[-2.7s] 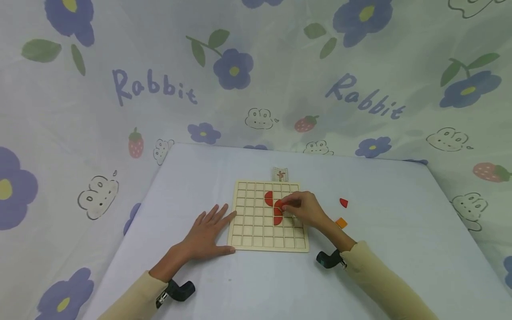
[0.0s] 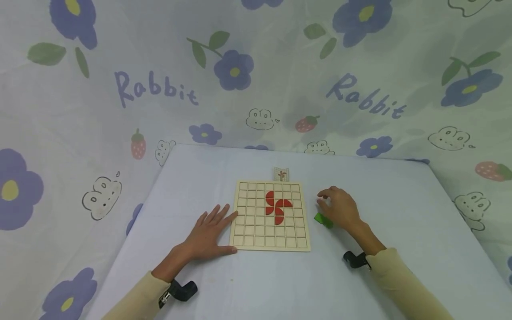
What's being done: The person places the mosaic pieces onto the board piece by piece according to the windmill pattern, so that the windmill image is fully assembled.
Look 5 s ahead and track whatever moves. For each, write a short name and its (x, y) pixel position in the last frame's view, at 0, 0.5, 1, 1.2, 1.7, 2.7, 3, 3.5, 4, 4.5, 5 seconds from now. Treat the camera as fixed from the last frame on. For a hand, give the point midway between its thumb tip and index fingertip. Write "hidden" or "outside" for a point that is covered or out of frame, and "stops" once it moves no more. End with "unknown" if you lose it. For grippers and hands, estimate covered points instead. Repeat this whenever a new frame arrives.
red quarter-circle tile: hidden (345, 202) (342, 201) (343, 201) (326, 194) (266, 202) (259, 208) stops
right hand: (315, 201) (347, 201) (342, 205) (342, 205) (323, 197) (262, 205) (254, 210) (253, 213) (259, 210) (295, 210) (319, 216)

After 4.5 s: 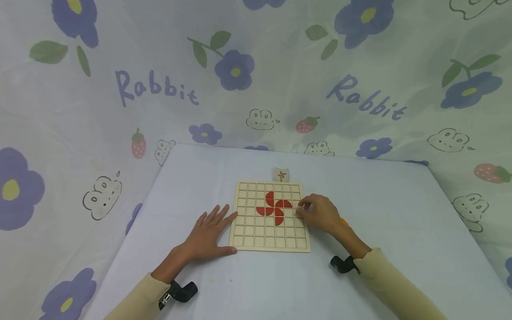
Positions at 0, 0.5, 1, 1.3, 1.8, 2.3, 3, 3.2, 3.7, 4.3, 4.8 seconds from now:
green square tile: (327, 224) (326, 223) (328, 223) (329, 224) (302, 226) (271, 222) stops
right hand: (294, 211) (319, 216) (322, 228) (324, 228) (297, 230) (265, 227) (260, 226) (261, 227) (273, 227) (321, 221) (337, 229)

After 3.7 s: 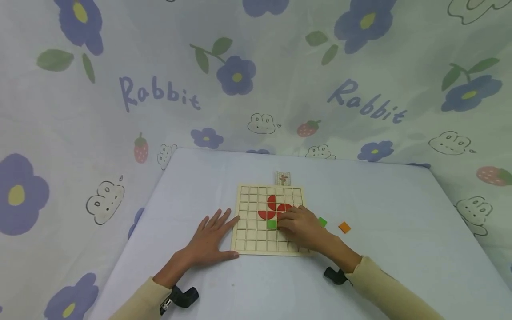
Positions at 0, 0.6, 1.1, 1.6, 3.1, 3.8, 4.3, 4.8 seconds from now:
orange square tile: (345, 228) (345, 228) (345, 228) (339, 223) (271, 234) stops
right hand: (275, 230) (322, 225) (339, 232) (334, 228) (266, 243) (298, 227) (313, 226) (318, 227)

